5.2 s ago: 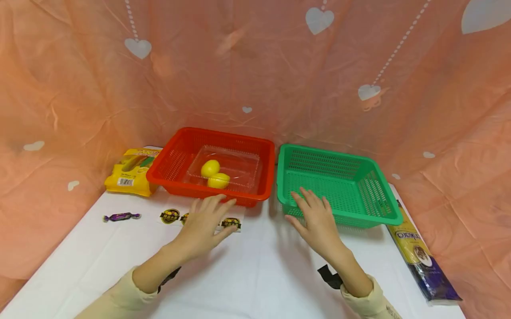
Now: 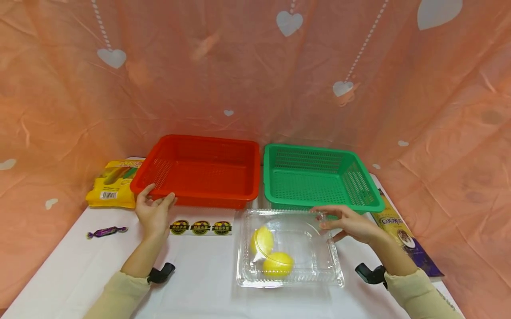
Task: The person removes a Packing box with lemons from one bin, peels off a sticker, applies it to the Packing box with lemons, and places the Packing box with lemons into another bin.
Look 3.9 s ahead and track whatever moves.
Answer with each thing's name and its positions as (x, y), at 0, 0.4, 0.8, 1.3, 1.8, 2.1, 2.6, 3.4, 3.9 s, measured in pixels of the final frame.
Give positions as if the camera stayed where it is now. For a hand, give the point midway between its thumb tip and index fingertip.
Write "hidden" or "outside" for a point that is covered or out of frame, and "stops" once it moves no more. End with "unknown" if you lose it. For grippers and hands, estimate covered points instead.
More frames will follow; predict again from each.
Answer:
white sticker sheet: (191, 224) (191, 224) (191, 224) (191, 224) (191, 224) (191, 224) (192, 223) (177, 225) (190, 191)
round black and yellow sticker: hidden hidden hidden hidden (158, 224) (158, 224) (160, 225) (139, 222) (160, 190)
left hand: (162, 189) (161, 189) (161, 188) (159, 188) (129, 197) (134, 205) (141, 212) (130, 214) (150, 183)
right hand: (313, 217) (312, 222) (313, 225) (315, 224) (317, 223) (320, 223) (325, 223) (333, 221) (335, 205)

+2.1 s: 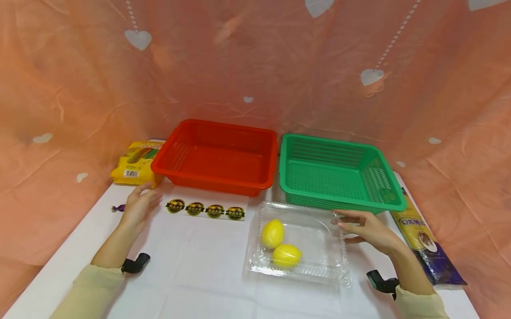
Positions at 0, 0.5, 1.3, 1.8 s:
white sticker sheet: (205, 206) (207, 208) (192, 209) (205, 178)
round black and yellow sticker: (175, 206) (176, 207) (157, 203) (176, 175)
left hand: (154, 187) (159, 193) (150, 195) (167, 167)
right hand: (334, 219) (339, 219) (347, 217) (351, 202)

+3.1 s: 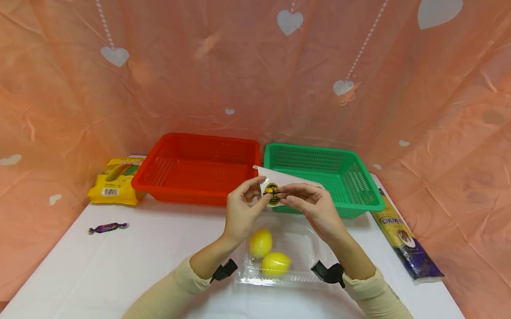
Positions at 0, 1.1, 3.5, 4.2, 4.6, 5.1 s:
white sticker sheet: (289, 183) (288, 190) (176, 227) (178, 232) stops
round black and yellow sticker: (272, 194) (283, 194) (316, 188) (318, 205) (313, 207) (307, 212)
left hand: (266, 188) (274, 191) (124, 219) unknown
right hand: (281, 194) (281, 199) (324, 190) (324, 207) (319, 208) (305, 216)

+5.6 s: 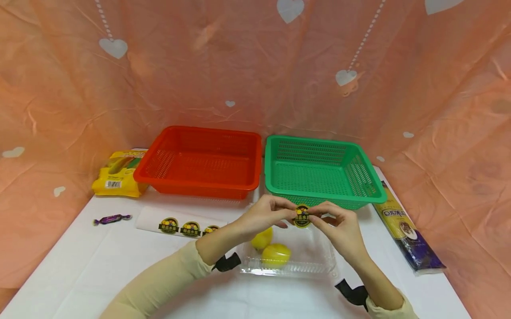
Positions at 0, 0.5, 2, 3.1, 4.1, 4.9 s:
round black and yellow sticker: (302, 215) (291, 228) stops
left hand: (295, 214) (282, 219) (281, 229) (285, 214) (278, 220) (277, 215)
right hand: (305, 216) (295, 228) (292, 232) (292, 216) (293, 213) (297, 211)

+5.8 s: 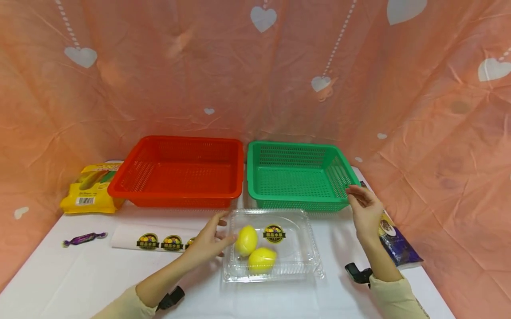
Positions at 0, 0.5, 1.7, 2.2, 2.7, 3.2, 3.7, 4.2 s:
clear plastic box with lemons: (272, 245) (272, 246) (283, 218) (314, 163) (319, 158) (313, 168) (309, 175) (309, 175)
round black and yellow sticker: (274, 234) (273, 233) (285, 209) (316, 150) (321, 146) (313, 157) (309, 164) (309, 164)
left hand: (231, 224) (231, 233) (239, 206) (274, 146) (286, 142) (281, 154) (278, 162) (279, 142)
right hand: (345, 191) (361, 197) (349, 198) stops

